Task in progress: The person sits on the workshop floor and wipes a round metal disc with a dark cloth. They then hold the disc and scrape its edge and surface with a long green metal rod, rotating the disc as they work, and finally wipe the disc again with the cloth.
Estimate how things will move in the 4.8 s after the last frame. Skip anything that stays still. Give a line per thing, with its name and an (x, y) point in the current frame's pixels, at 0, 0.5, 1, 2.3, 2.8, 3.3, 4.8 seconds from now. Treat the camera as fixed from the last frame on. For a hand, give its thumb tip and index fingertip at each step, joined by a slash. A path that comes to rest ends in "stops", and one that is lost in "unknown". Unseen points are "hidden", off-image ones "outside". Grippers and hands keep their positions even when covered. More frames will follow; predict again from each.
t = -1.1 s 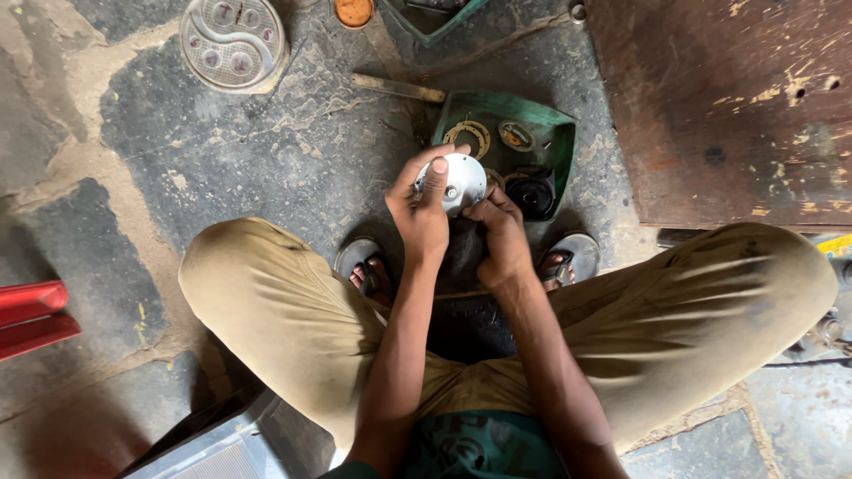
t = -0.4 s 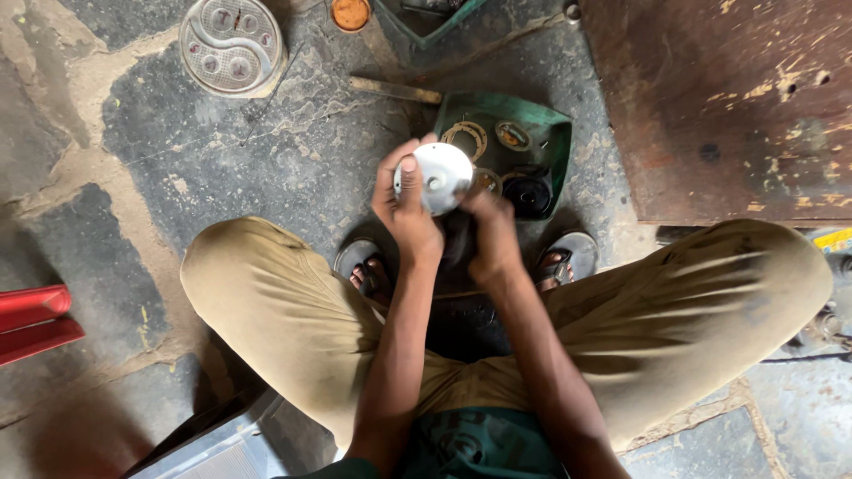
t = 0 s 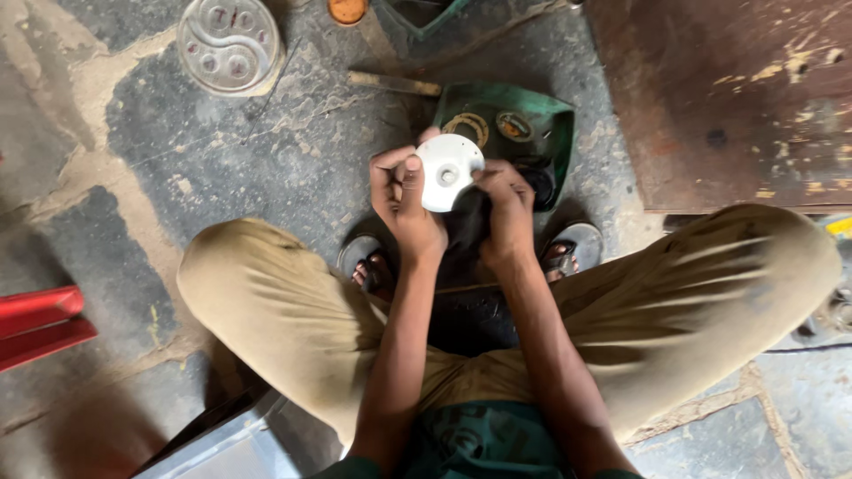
round silver metal disc: (447, 173) (467, 184) (464, 185) (456, 178) (456, 178) (451, 177) (448, 178)
left hand: (413, 155)/(411, 146) (478, 166)/(480, 157) (469, 158)/(472, 150) (458, 154)/(460, 148) (457, 154)/(461, 150) (451, 152)/(455, 147) (440, 150)/(446, 145)
right hand: (480, 182)/(474, 178) (503, 177)/(493, 183) (498, 182)/(490, 182) (488, 184)/(484, 180) (490, 182)/(486, 183) (487, 183)/(478, 176) (493, 181)/(482, 178)

